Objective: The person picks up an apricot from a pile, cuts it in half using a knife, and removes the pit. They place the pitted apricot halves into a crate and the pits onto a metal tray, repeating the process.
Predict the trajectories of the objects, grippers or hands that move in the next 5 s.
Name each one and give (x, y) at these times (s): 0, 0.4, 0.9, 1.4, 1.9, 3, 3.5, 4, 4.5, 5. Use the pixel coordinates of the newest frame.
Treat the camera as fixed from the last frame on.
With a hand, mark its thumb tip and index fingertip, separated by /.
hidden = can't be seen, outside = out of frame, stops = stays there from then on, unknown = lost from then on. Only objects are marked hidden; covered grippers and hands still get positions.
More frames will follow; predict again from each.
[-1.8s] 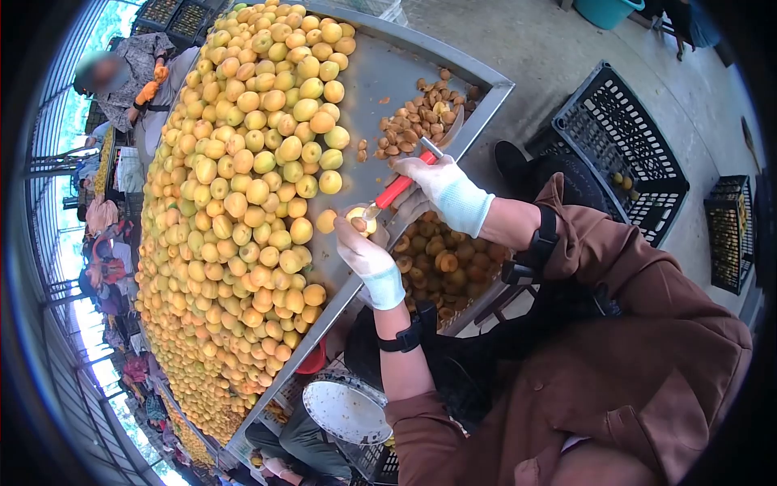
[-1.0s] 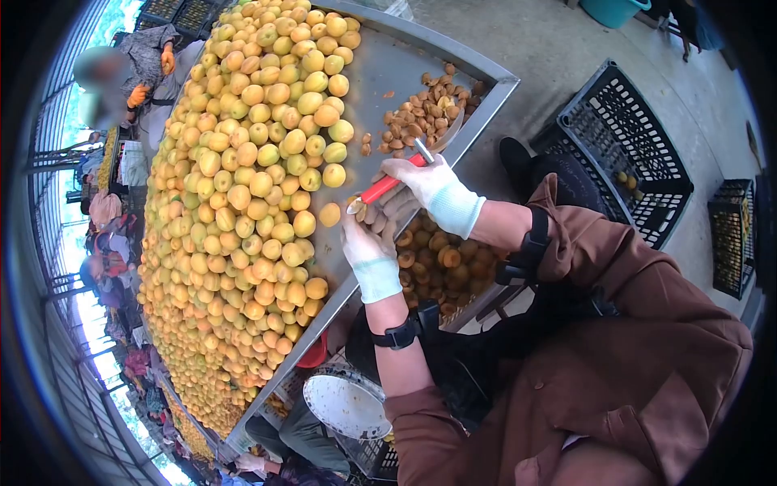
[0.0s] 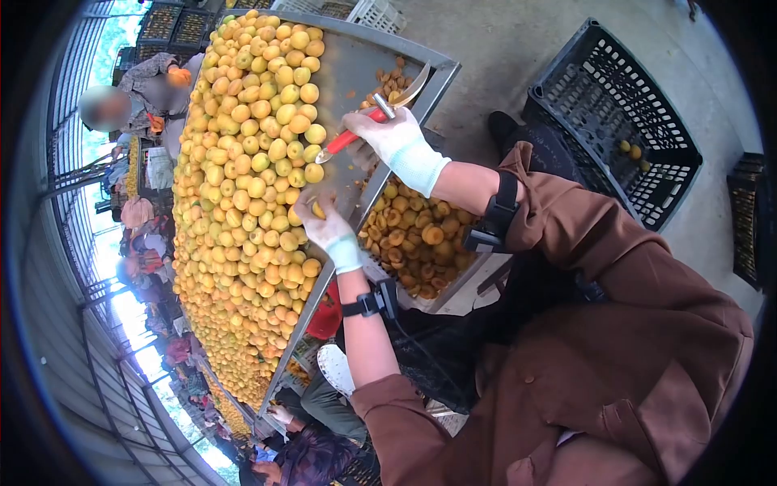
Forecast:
red-handled curved knife: (357, 129) (362, 123) (363, 116) (340, 155) (335, 204) (342, 211) (337, 212) (342, 210) stops
apricot half: (319, 209) (321, 242) hidden hidden hidden hidden hidden hidden hidden hidden
orange apricot: (313, 206) (313, 206) (313, 206) (310, 198) (292, 214) (298, 211) (300, 214) (318, 210) (319, 208) (326, 204)
left hand: (323, 193)/(314, 194) (338, 229)/(335, 226) (310, 229)/(304, 222) (312, 201)/(308, 193) (295, 218)/(285, 204) (290, 221)/(300, 202) (291, 220)/(293, 199) (300, 219)/(327, 193) (307, 215)/(324, 195) (313, 212)/(332, 190)
right hand: (346, 118)/(350, 129) (348, 123)/(358, 134) (352, 130)/(356, 127) (334, 169)/(345, 160) (333, 217)/(340, 204) (337, 225)/(345, 204) (334, 226)/(339, 203) (336, 221)/(346, 202) (337, 220)/(346, 202) (340, 224)/(346, 213)

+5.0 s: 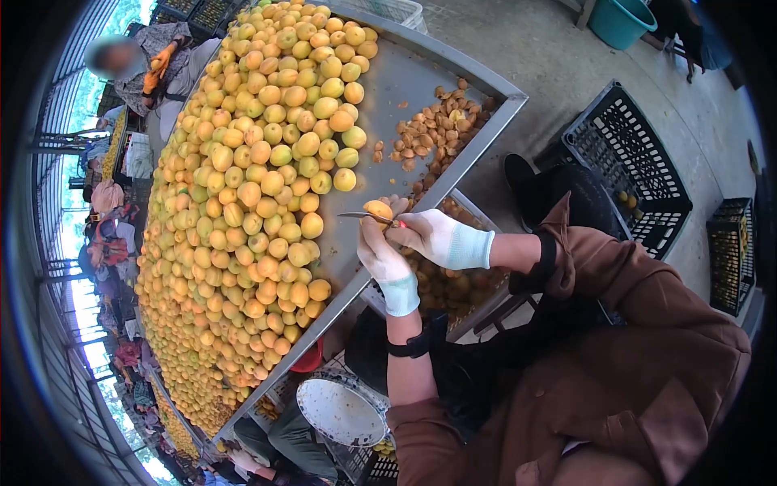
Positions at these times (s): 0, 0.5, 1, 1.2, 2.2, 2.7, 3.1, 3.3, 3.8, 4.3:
red-handled curved knife: (398, 224) (417, 192) (420, 177) (418, 228) (427, 187) (424, 181) (416, 195) (414, 199) (412, 197) (420, 214)
orange apricot: (378, 213) (393, 212) (351, 221) (332, 220) (369, 211) (372, 215) (370, 221) (374, 223) (372, 223) (353, 219)
left hand: (362, 218)/(381, 199) (398, 215)/(370, 194) (341, 232)/(348, 203) (322, 234)/(321, 205) (362, 220)/(358, 195) (361, 220)/(364, 199) (355, 221)/(368, 205) (353, 219)/(371, 208) (347, 213)/(376, 216) (356, 196)/(368, 210)
right hand: (395, 238)/(397, 227) (399, 209)/(402, 201) (404, 193)/(404, 208) (407, 243)/(399, 226) (410, 197)/(405, 190) (414, 184)/(409, 179) (410, 209)/(398, 201) (408, 211)/(394, 204) (400, 206)/(393, 200) (402, 219)/(396, 211)

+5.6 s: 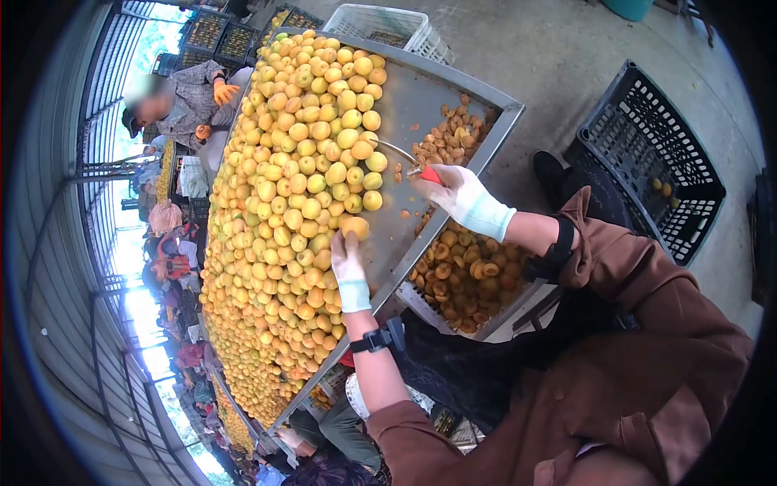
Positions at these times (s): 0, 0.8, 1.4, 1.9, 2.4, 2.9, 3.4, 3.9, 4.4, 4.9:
red-handled curved knife: (429, 175) (409, 223) (412, 225) (416, 226) (408, 244) (409, 241) stops
yellow-orange apricot: (354, 228) (361, 238) (363, 238) (366, 237) (375, 235) (377, 235) (382, 234) (384, 235) stops
left hand: (356, 235)/(347, 227) (345, 250)/(347, 226) (359, 246)/(346, 228) (365, 244)/(350, 228) (355, 252)/(375, 222) (360, 245)/(374, 222) (362, 242)/(377, 219) (366, 242)/(379, 222) (359, 247)/(389, 224) (367, 239)/(393, 223)
right hand: (417, 186)/(421, 187) (405, 235)/(411, 227) (410, 238)/(421, 227) (414, 240)/(424, 228) (404, 255)/(417, 246) (404, 251)/(417, 244) (402, 246)/(415, 240) (407, 247)/(420, 242) (406, 251)/(424, 245) (404, 247)/(420, 240)

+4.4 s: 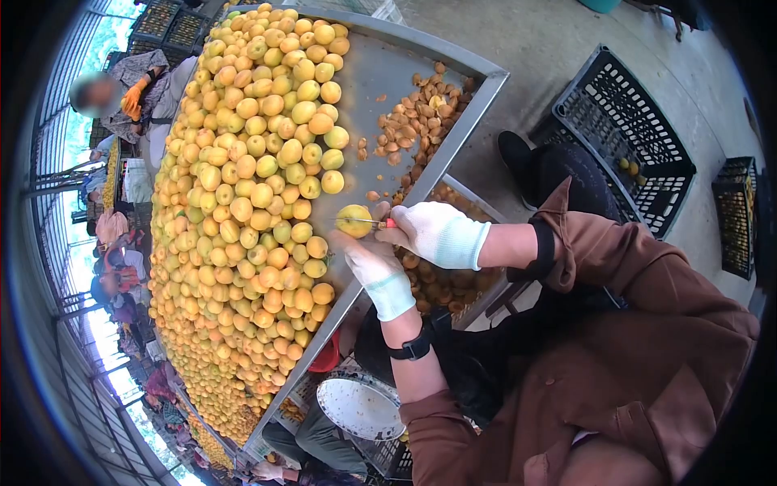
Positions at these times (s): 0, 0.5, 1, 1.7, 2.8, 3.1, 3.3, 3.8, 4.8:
left hand: (327, 234)/(359, 206) (336, 223)/(363, 204) (337, 229)/(361, 213) (333, 233)/(362, 213) (339, 234)/(364, 219) (353, 222)/(363, 220) (357, 221)/(361, 218) (332, 230)/(359, 213) (344, 227)/(363, 222)
right hand: (384, 235)/(403, 228) (383, 230)/(398, 222) (382, 239)/(401, 228) (379, 244)/(396, 231) (386, 244)/(404, 233) (390, 246)/(387, 243) (392, 246)/(387, 248) (389, 248)/(404, 233) (386, 250)/(396, 243)

